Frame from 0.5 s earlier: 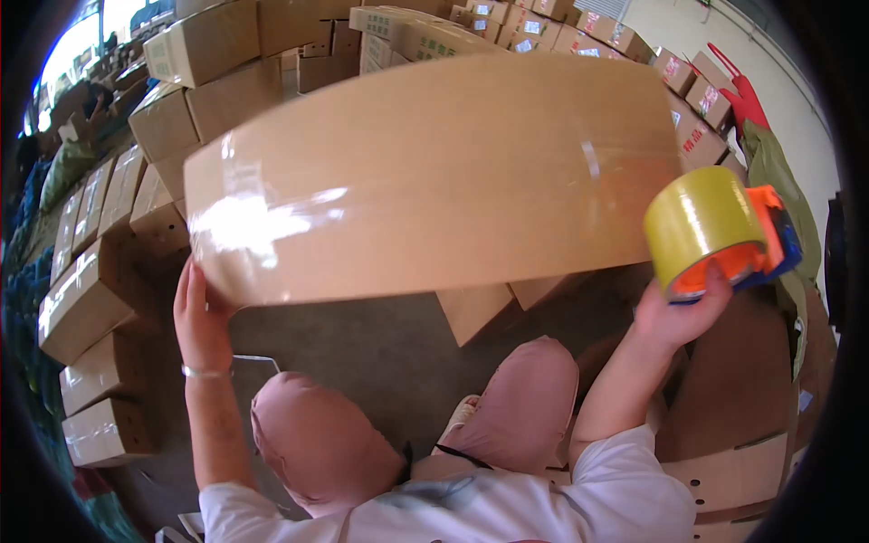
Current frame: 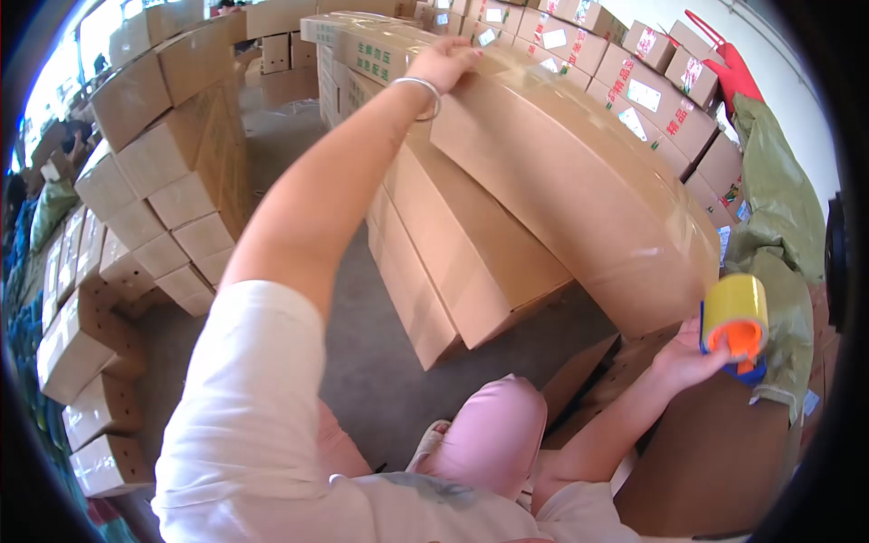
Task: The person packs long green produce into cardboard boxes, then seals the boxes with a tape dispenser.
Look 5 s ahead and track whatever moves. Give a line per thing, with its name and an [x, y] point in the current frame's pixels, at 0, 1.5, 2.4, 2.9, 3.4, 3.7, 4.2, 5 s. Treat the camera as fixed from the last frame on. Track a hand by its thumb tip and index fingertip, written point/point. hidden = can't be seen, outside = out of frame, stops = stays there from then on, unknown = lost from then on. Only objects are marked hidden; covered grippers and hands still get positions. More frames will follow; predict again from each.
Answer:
long taped cardboard box: [577, 190] [560, 155] [554, 142] stops
orange and blue tape dispenser with yellow tape: [735, 326] [666, 246] [571, 342] [588, 497] outside outside [489, 532] outside
left hand: [483, 54]/[467, 47] [506, 199]/[505, 169] [242, 355]/[247, 356] [215, 455]/[226, 454] [220, 517]/[232, 519] [157, 501]/[178, 500] [380, 517]/[393, 516] outside
right hand: [727, 332]/[732, 308] [659, 249]/[662, 227] [563, 367]/[551, 320] [572, 523]/[587, 486] outside outside outside/[523, 520] outside

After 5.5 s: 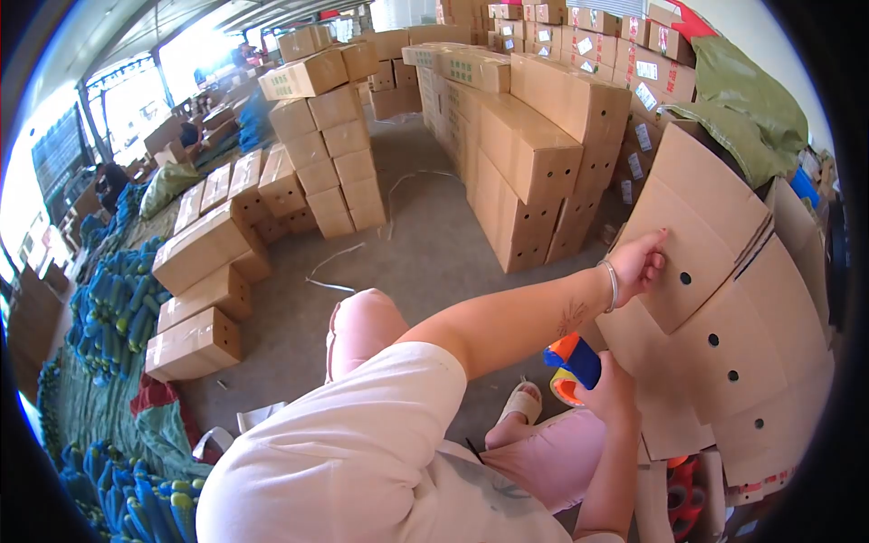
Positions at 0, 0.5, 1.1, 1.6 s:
orange and blue tape dispenser with yellow tape: [574, 368] [565, 341] hidden hidden
open cardboard box of green produce: [697, 224] [622, 174] [601, 201] [420, 212]
left hand: [665, 230]/[656, 250] [520, 142]/[506, 169] [493, 195]/[512, 211] [266, 275]/[286, 267]
right hand: [581, 385]/[599, 361] [574, 361]/[590, 333] [584, 267]/[597, 250] [431, 273]/[436, 248]

